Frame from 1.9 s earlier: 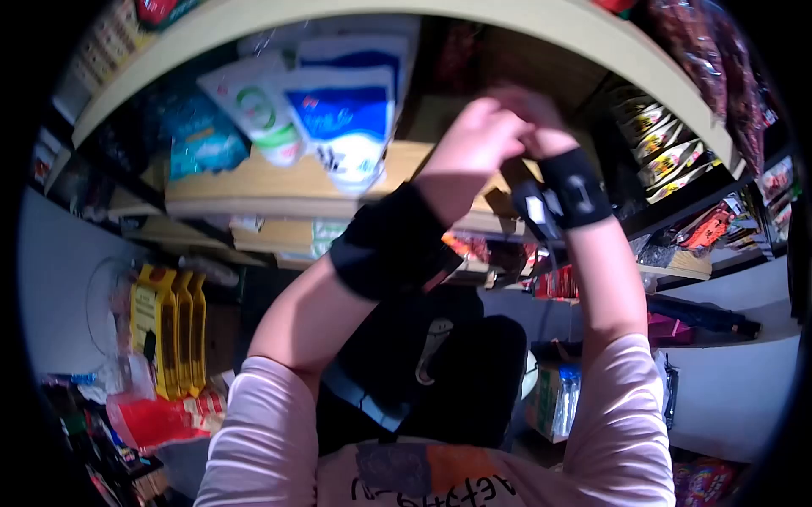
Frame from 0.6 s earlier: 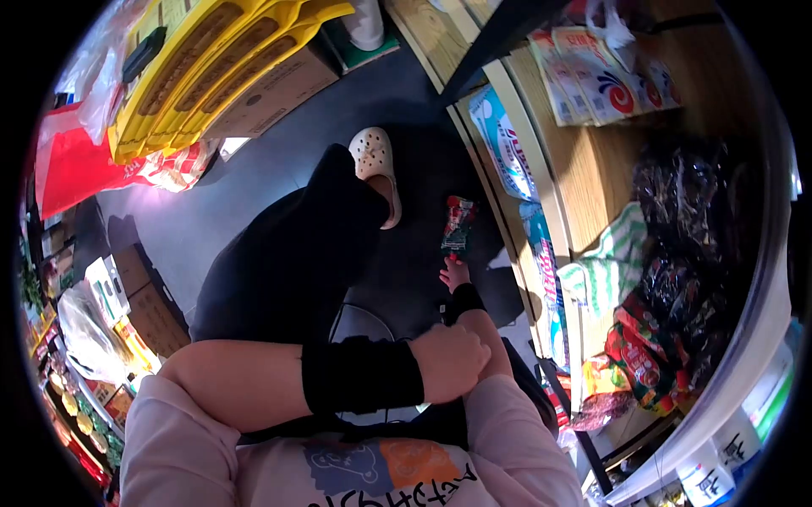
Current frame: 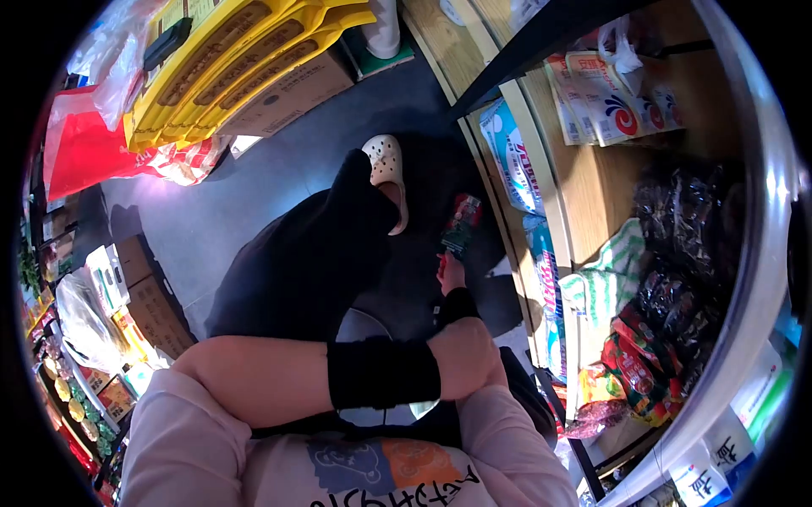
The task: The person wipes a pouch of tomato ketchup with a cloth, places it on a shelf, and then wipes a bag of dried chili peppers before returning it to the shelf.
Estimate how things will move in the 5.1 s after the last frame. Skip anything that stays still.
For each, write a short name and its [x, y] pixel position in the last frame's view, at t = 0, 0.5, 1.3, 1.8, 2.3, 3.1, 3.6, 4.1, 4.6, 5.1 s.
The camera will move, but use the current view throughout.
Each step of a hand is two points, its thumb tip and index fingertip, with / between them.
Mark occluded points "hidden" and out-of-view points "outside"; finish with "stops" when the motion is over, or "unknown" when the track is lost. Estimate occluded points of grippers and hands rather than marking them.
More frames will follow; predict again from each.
green and red ketchup pouch: [461, 226] [496, 310] [482, 477] outside outside outside outside outside outside outside
green and white striped cloth: [604, 281] [604, 281] [588, 294] outside outside outside outside outside outside outside
left hand: [473, 369]/[470, 357] [475, 328]/[509, 300] outside outside outside outside outside outside outside outside
right hand: [444, 248]/[439, 253] [526, 339]/[516, 359] [584, 297]/[596, 299] outside outside outside outside outside outside outside

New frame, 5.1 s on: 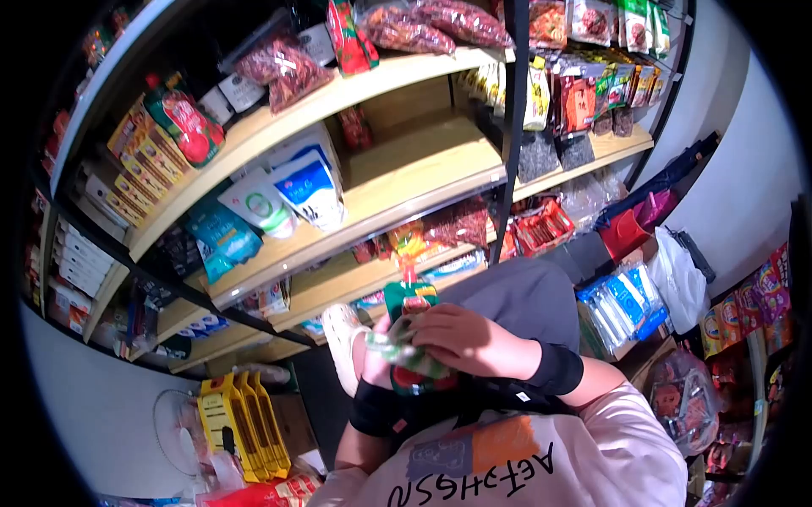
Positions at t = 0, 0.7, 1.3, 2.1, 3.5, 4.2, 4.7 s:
green and red ketchup pouch: [415, 330] [384, 374] [377, 359] [424, 374] [431, 384] [369, 363] [357, 326]
green and white striped cloth: [406, 347] [392, 363] [402, 355] [410, 356] [424, 353] [460, 146] [475, 143]
left hand: [390, 310]/[420, 298] [387, 349]/[413, 339] [375, 347]/[393, 328] [386, 342]/[409, 331] [393, 350]/[414, 342] [351, 337]/[370, 328] [341, 313]/[357, 301]
right hand: [433, 351]/[415, 338] [420, 344]/[406, 331] [423, 357]/[409, 347] [425, 341]/[408, 325] [434, 339]/[426, 327] [472, 133]/[469, 126] [425, 269]/[410, 267]

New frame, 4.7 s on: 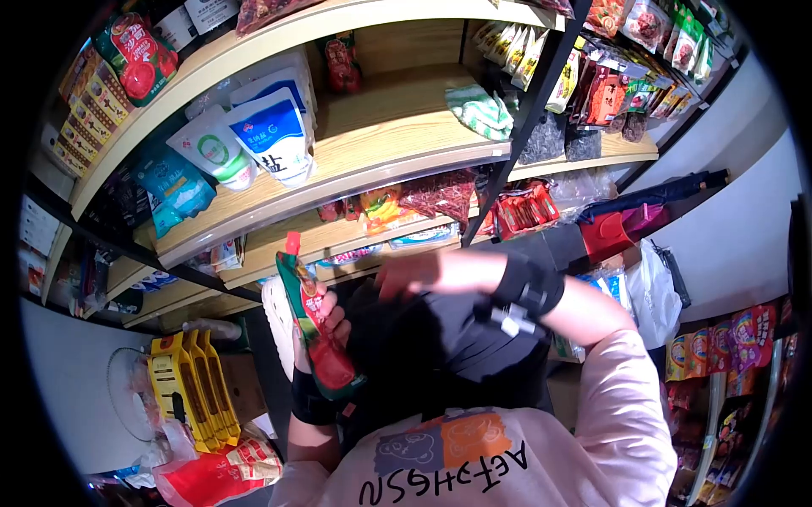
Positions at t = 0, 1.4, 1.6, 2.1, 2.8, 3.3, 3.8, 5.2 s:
green and red ketchup pouch: [316, 323] [401, 115] [381, 84] [344, 58] [345, 69] stops
green and red ketchup pouch: [331, 210] hidden hidden hidden hidden hidden hidden [269, 315]
left hand: [297, 304]/[318, 289] [387, 132]/[380, 123] [345, 76]/[346, 72] [340, 66]/[317, 59] [333, 245]/[343, 247] [322, 193]/[319, 195] [301, 200]/[303, 201] [253, 338]/[247, 307]
right hand: [406, 257]/[388, 249] [399, 144]/[402, 125] [384, 103]/[391, 95] [349, 80]/[354, 74] [357, 142]/[347, 149] [342, 223]/[338, 230] [353, 214]/[348, 221] [286, 330]/[274, 300]

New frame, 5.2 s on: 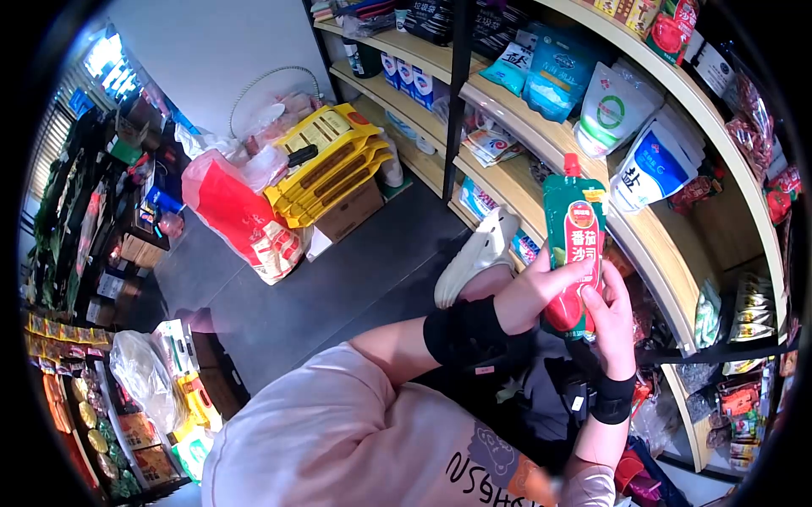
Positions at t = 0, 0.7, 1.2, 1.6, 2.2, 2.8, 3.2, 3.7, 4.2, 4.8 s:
green and red ketchup pouch: [575, 253] [564, 330] [554, 331] [548, 333] [543, 344] [547, 345] [545, 355] [549, 325] [551, 360] [538, 355]
green and white striped cloth: [707, 313] [708, 301] [693, 277] [538, 331] [551, 299] [544, 336] [558, 311] [597, 388] [541, 349] [577, 314]
left hand: [587, 260]/[590, 236] [569, 330]/[581, 330] [552, 308]/[574, 325] [548, 315]/[566, 318] [543, 314]/[563, 328] [548, 326]/[567, 330] [545, 321]/[564, 329] [539, 295]/[566, 306] [549, 350]/[569, 341] [543, 315]/[561, 321]
right hand: [588, 282]/[588, 253] [698, 314]/[709, 311] [696, 299]/[699, 294] [552, 363]/[551, 340] [567, 320]/[565, 301] [559, 364]/[559, 344] [567, 344]/[573, 323] [600, 410]/[617, 395] [558, 383]/[566, 363] [574, 350]/[582, 328]

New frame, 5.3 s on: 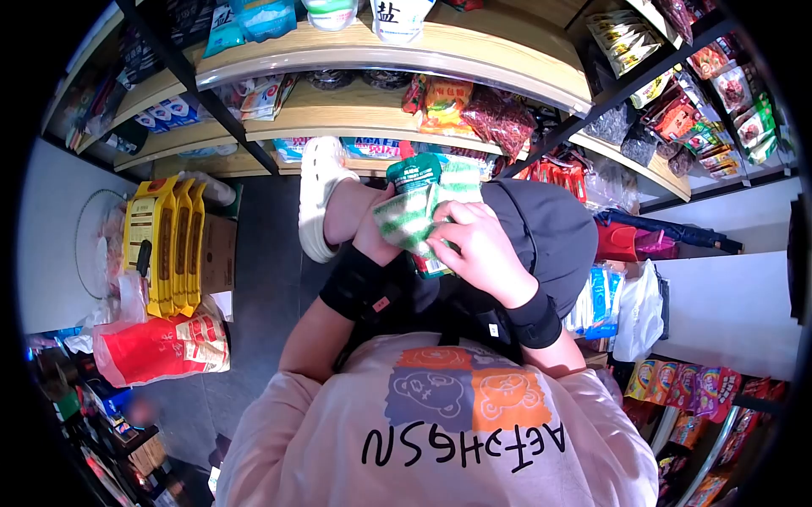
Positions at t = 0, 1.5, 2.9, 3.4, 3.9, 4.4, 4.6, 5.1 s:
green and red ketchup pouch: [422, 213] [427, 214] [448, 243] [293, 189] [310, 94] [521, 25] [521, 8] outside
green and white striped cloth: [429, 205] [448, 133] [477, 117] [379, 102] [379, 93] stops
left hand: [388, 181]/[421, 179] [391, 184]/[420, 175] [439, 218]/[435, 217] [270, 151]/[275, 151] [295, 61]/[298, 66] [491, 5]/[501, 13] [501, 28]/[489, 10] outside
right hand: [439, 251]/[433, 232] [463, 155]/[471, 130] [501, 110]/[497, 85] [384, 83]/[377, 85] [370, 110]/[349, 119] [522, 47]/[504, 37] [512, 26]/[512, 18] [473, 4]/outside

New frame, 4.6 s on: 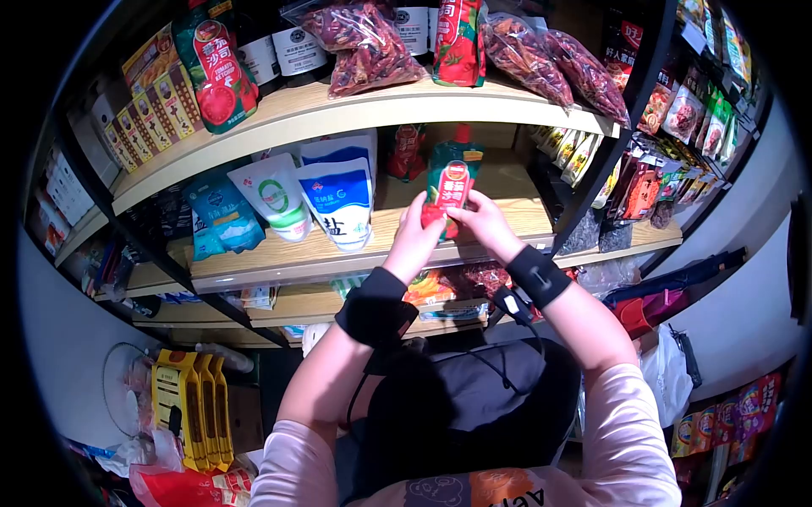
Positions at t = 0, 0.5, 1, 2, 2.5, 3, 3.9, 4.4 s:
green and red ketchup pouch: [450, 184] [411, 154] [411, 164] stops
green and red ketchup pouch: hidden hidden hidden hidden [388, 312] [419, 319] [435, 301] [435, 298]
round pack of dark dried seaweed: hidden hidden hidden hidden hidden [382, 322] [381, 301] [364, 283]
left hand: [437, 216]/[424, 192] [415, 170]/[394, 157] [414, 223]/[422, 209] [393, 264]/[390, 269] [380, 295]/[380, 288] [379, 308]/[376, 294] [370, 292]/[360, 284] [330, 256]/[329, 257]
right hand: [447, 207]/[447, 193] [415, 173]/[418, 159] [443, 181]/[449, 161] [419, 291]/[411, 291] [412, 301]/[410, 282] [415, 312]/[420, 308] [426, 294]/[428, 294] [431, 288]/[434, 286]

